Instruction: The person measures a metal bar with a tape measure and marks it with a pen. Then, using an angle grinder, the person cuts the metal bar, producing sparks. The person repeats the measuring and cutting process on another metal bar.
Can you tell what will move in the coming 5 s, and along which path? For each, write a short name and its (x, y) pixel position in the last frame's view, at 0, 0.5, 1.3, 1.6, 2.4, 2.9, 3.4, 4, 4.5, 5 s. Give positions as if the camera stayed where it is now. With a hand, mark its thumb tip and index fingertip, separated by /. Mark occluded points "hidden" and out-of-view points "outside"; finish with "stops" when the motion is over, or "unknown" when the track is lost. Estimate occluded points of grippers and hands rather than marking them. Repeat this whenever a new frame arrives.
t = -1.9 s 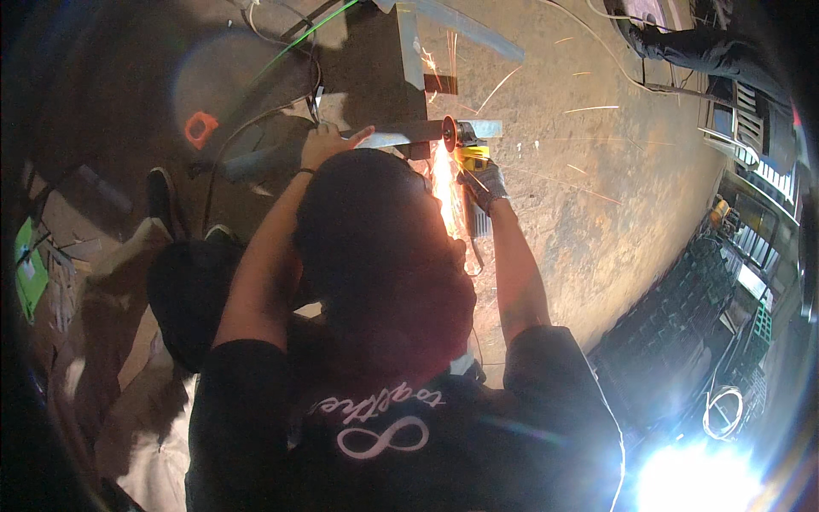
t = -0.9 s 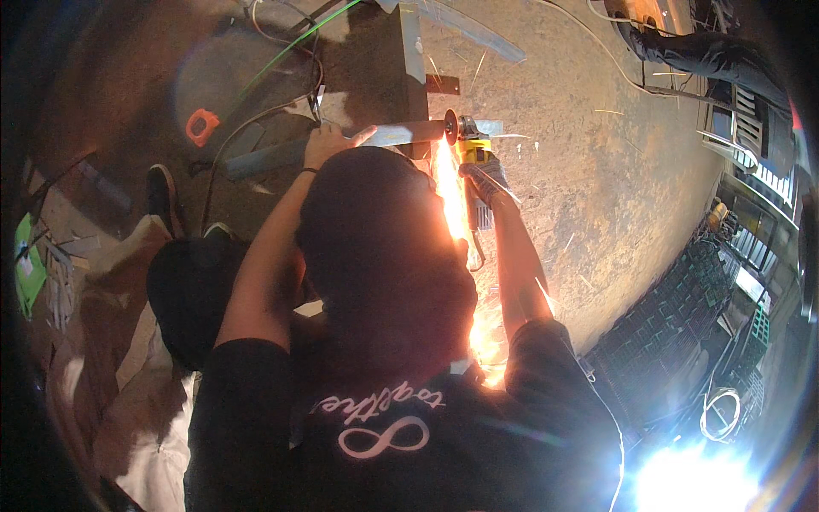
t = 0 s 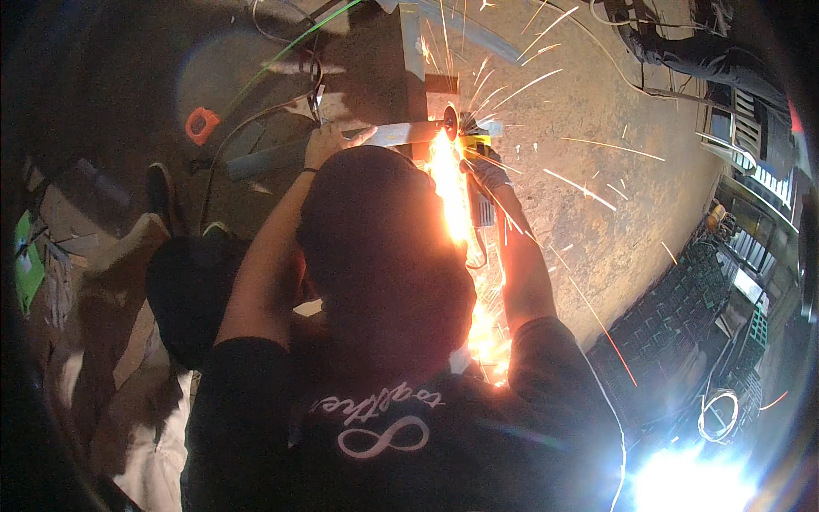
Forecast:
yellow angle grinder: (476, 152) (476, 159) (486, 153) (471, 154) (472, 154) (472, 152) (472, 160) (469, 160) (466, 195) (477, 178)
short grey metal bar: (365, 138) (367, 137) (374, 135) (354, 143) (345, 144) (344, 144) (343, 143) (339, 144) (339, 142) (313, 131)
left hand: (365, 154)/(373, 128) (363, 149)/(375, 127) (366, 151)/(375, 126) (357, 150)/(371, 131) (362, 154)/(372, 128) (359, 153)/(371, 129) (356, 149)/(371, 130) (354, 152)/(367, 130) (352, 145)/(361, 117) (306, 147)/(298, 120)
right hand: (459, 165)/(464, 151) (458, 166)/(464, 158) (465, 161)/(470, 146) (454, 166)/(459, 158) (459, 166)/(464, 159) (460, 163)/(464, 157) (458, 173)/(464, 166) (459, 177)/(463, 168) (482, 185)/(459, 193) (488, 195)/(460, 169)

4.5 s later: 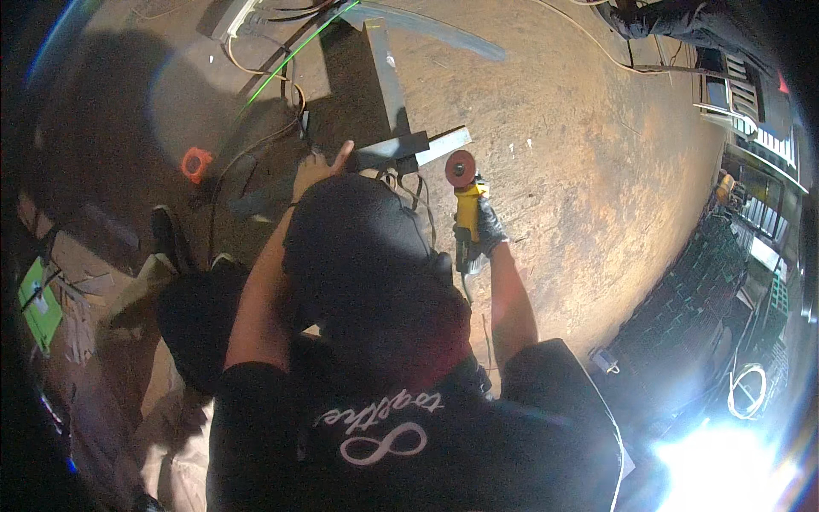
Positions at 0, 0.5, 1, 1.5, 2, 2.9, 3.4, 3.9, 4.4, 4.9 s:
yellow angle grinder: (467, 205) (474, 189) (486, 168) (480, 180) (482, 181) (346, 225) hidden hidden hidden hidden
short grey metal bar: (333, 166) (308, 158) (297, 156) (293, 158) (200, 90) (77, 173) (106, 220) (114, 188) stops
orange tape measure with green blade: (195, 164) (195, 164) (195, 164) (195, 164) (195, 164) (208, 141) (214, 132) (211, 142) (207, 156) (202, 179)
left hand: (347, 168)/(352, 140) (302, 174)/(292, 149) (298, 192)/(282, 167) (291, 190)/(276, 167) (230, 113)/(207, 104) (71, 149)/(76, 147) (104, 203)/(102, 205) (117, 176)/(119, 175) (119, 181)/(128, 176) (114, 193)/(121, 172)
right hand: (481, 194)/(460, 204) (486, 206)/(457, 180) (483, 180)/(473, 167) (469, 189)/(476, 195) (463, 180)/(479, 181) (202, 76)/(218, 60) (226, 138)/(229, 105) (232, 153)/(239, 119) (243, 162)/(250, 135) (238, 100)/(225, 98)

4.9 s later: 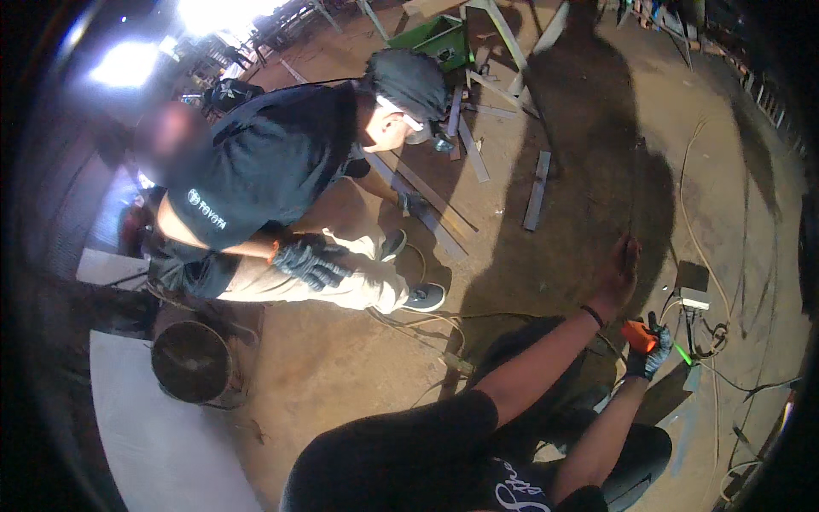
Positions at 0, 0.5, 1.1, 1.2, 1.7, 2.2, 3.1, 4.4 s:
short grey metal bar: (630, 243) (616, 313) (621, 317) (623, 319) (622, 321) (647, 342) (671, 429) (660, 448)
orange tape measure with green blade: (640, 337) (568, 499) outside outside (552, 508) outside outside hidden
left hand: (634, 247)/(636, 244) (602, 269)/(623, 280) (613, 271)/(634, 288) (613, 269)/(636, 286) (617, 267)/(643, 291) (610, 235)/(647, 264) (656, 255)/(692, 297) (757, 293)/(765, 305)
right hand: (661, 329)/(658, 313) (589, 476)/(637, 433) (560, 485)/(542, 469) (566, 481)/(546, 473) (573, 467)/(563, 472) (599, 482)/(588, 490) outside outside

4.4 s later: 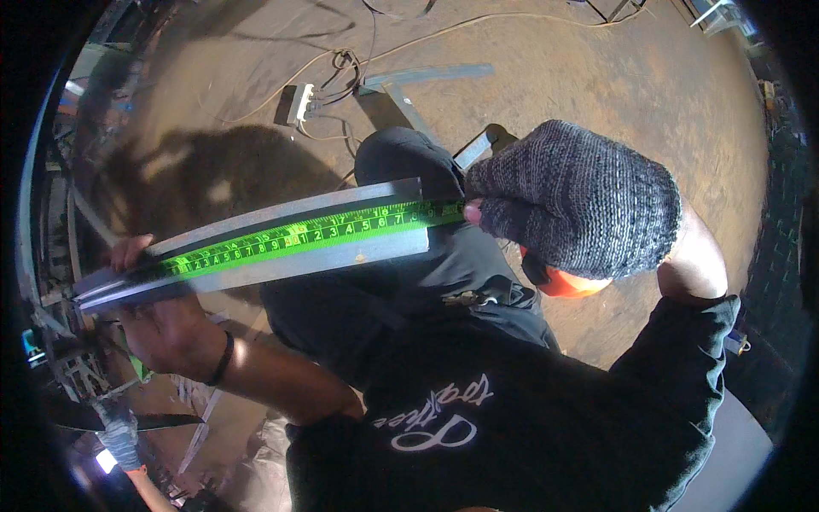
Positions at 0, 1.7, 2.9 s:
short grey metal bar: (243, 252) (329, 114) (405, 19)
orange tape measure with green blade: (567, 278) (576, 241) (546, 248)
long grey metal bar: (201, 433) (201, 433) (232, 185)
left hand: (108, 288)/(111, 268) (309, 126)/(318, 119) (256, 205)/(264, 193)
right hand: (477, 219)/(475, 207) (576, 212)/(567, 221) (539, 220)/(534, 229)

